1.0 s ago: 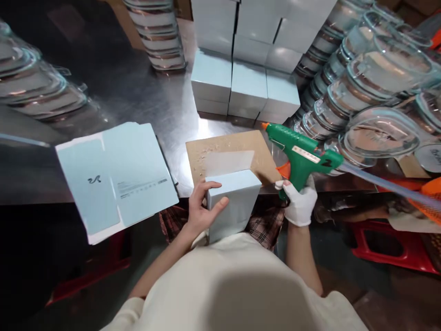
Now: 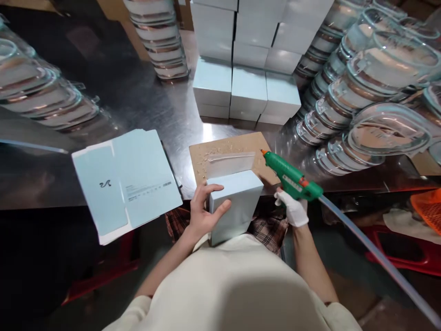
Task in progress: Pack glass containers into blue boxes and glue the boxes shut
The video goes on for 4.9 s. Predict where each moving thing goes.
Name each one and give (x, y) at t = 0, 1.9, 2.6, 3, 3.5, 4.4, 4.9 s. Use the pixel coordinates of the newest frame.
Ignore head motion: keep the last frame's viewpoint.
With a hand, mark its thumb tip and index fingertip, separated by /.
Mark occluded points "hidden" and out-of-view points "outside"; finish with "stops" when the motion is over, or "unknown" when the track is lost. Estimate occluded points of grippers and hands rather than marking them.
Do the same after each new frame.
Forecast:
green hot glue gun: (291, 179) (270, 171) (270, 171) (270, 171) (270, 171) (317, 166) (260, 195)
light blue box: (234, 202) hidden (246, 187) (240, 178) (228, 186) (238, 197) (238, 204)
lidded glass container: (389, 131) (402, 131) hidden (233, 179) hidden hidden hidden
right hand: (274, 186)/(273, 189) (365, 127)/(394, 102) (372, 137)/(345, 109) (308, 180)/(288, 151) (254, 167)/(267, 150) (290, 184)/(291, 185) (254, 209)/(261, 208)

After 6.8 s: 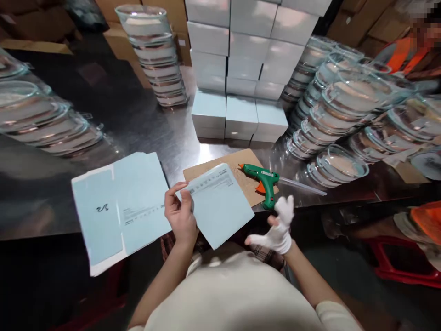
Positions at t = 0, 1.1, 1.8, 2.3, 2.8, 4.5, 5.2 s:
light blue box: (219, 204) (276, 106) stops
light blue box: (121, 210) (125, 199) (202, 225) (214, 231) (240, 217) (231, 220) (232, 218)
left hand: (189, 186)/(188, 185) (100, 206)/(87, 215) (189, 221)/(191, 204) (198, 241)/(198, 216) (230, 242)/(224, 218) (231, 211)/(224, 203) (221, 216)/(214, 207)
right hand: (243, 232)/(249, 212) (272, 122)/(286, 101) (236, 215)/(230, 207) (265, 233)/(255, 211) (262, 208)/(256, 193) unknown

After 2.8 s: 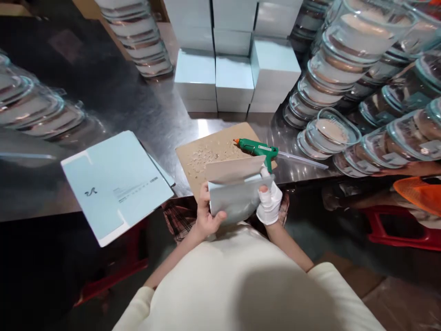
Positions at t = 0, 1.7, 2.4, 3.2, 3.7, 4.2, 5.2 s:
light blue box: (234, 193) (224, 196) (225, 195) (200, 187) (220, 176) (162, 186) (221, 175)
lidded glass container: (332, 131) (332, 131) (332, 131) (332, 131) (332, 131) (316, 123) (295, 123)
left hand: (224, 217)/(218, 195) (225, 188)/(218, 181) (215, 193)/(208, 185) (167, 185)/(159, 181) (210, 191)/(195, 161) (190, 197)/(177, 198) (201, 195)/(200, 173)

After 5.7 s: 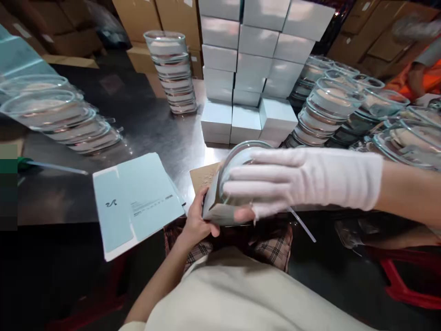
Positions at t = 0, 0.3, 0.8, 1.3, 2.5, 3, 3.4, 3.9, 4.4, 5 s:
green hot glue gun: (259, 179) (259, 179) (259, 179) (261, 185) (260, 190) (292, 197) (287, 202) (280, 209) (264, 186) (257, 181)
light blue box: (231, 197) (229, 197) (221, 195) (221, 195) (303, 254) (239, 212) (240, 220) (237, 215) (234, 216) (233, 220)
lidded glass container: (245, 170) (217, 197) hidden hidden hidden hidden hidden hidden hidden hidden
right hand: (266, 194)/(235, 208) (256, 213)/(236, 198) (239, 199)/(236, 184) (256, 198)/(262, 206) (241, 198)/(249, 192) (276, 207)/(277, 212) unknown

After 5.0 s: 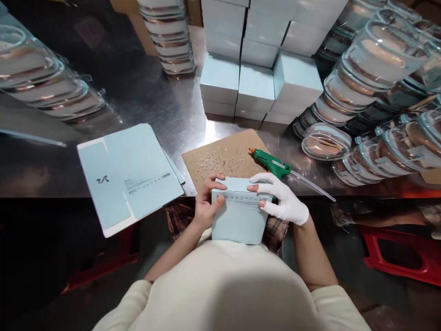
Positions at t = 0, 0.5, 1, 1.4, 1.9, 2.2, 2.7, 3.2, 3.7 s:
light blue box: (239, 210) (239, 211) (228, 197) (255, 104) (262, 66) (263, 69) stops
light blue box: (129, 177) (129, 177) (129, 177) (129, 177) (132, 177) (157, 188) (213, 211) (216, 227) (251, 204)
left hand: (225, 196)/(221, 189) (226, 196)/(224, 193) (209, 174)/(205, 173) (182, 171)/(169, 144) (117, 169)/(88, 177) unknown
right hand: (258, 205)/(251, 192) (257, 206)/(248, 196) (252, 212)/(264, 183) (258, 140)/(260, 118) (254, 104)/(264, 78) (247, 177)/(244, 165) (245, 178)/(242, 172) (258, 234)/(239, 230) (270, 209)/(268, 183)

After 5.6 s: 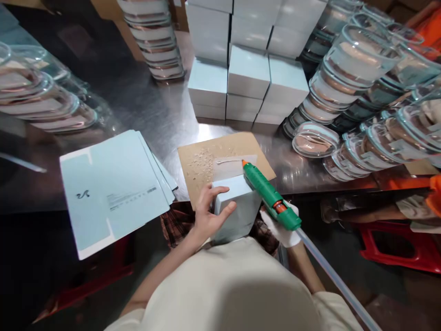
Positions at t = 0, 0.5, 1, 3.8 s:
light blue box: (236, 204) (234, 207) (234, 215) (228, 186)
lidded glass container: (315, 140) (315, 140) (315, 140) (229, 191)
left hand: (232, 203)/(226, 192) (222, 204)/(217, 194) (217, 206)/(202, 184) (204, 214)/(205, 185)

